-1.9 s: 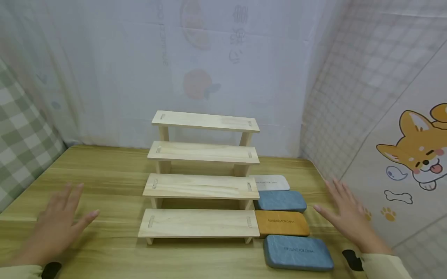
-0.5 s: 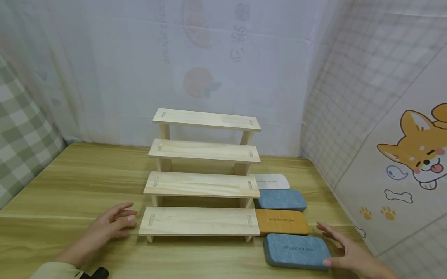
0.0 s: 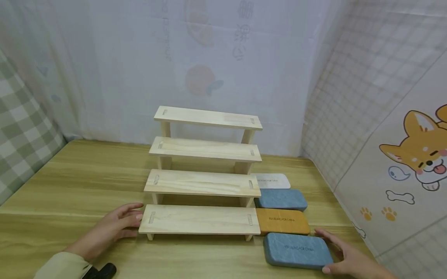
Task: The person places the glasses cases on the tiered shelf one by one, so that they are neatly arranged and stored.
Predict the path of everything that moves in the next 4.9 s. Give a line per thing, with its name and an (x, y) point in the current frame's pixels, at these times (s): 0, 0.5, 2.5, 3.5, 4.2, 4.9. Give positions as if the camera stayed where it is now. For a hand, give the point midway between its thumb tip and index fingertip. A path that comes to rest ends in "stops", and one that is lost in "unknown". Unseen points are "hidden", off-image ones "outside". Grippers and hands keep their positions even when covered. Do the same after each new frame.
blue glasses case: (298, 250) (298, 250) (302, 222) (277, 163) (251, 125) (228, 110)
left hand: (144, 212) (147, 211) (153, 215) stops
right hand: (325, 246) (323, 252) (331, 225) (303, 166) (276, 128) (253, 113)

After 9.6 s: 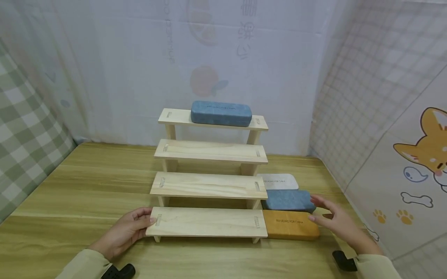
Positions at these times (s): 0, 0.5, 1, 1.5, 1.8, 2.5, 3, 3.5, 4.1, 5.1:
orange glasses case: (290, 225) (290, 225) (290, 225) (290, 224) (291, 224) (299, 225) (311, 209) (311, 184) (288, 160) (240, 145)
right hand: (315, 205) (313, 218) (310, 225) (310, 228) (310, 229) (323, 227) (337, 214) (336, 189) (311, 164) (265, 147)

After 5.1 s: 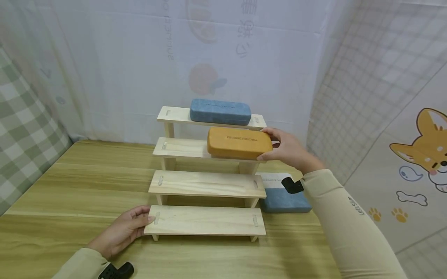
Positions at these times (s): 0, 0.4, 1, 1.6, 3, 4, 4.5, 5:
orange glasses case: (240, 143) (229, 144) (220, 144) stops
right hand: (264, 146) (252, 147) (242, 146) (241, 144) (281, 157) (300, 186) (306, 193) (307, 198)

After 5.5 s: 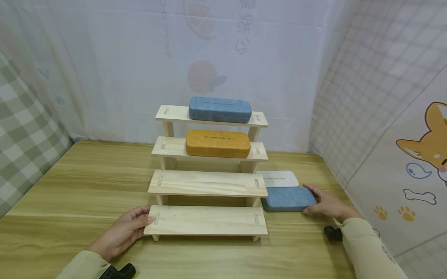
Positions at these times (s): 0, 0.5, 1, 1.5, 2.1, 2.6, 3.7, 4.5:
blue glasses case: (289, 199) (290, 199) (292, 200) (302, 197) (307, 191) (296, 189) (251, 180) (225, 178)
right hand: (309, 199) (308, 200) (313, 200) (324, 199) (332, 194) (322, 189) (276, 181) (247, 179)

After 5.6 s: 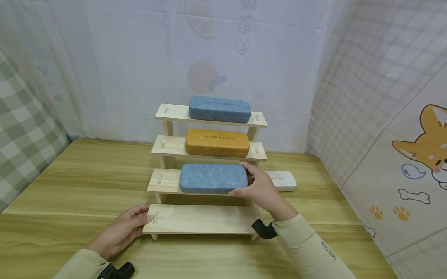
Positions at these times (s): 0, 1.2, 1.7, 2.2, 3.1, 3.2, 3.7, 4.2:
right hand: (238, 177) (238, 177) (246, 176) (271, 176) (289, 174) (289, 174) (290, 177) (290, 180)

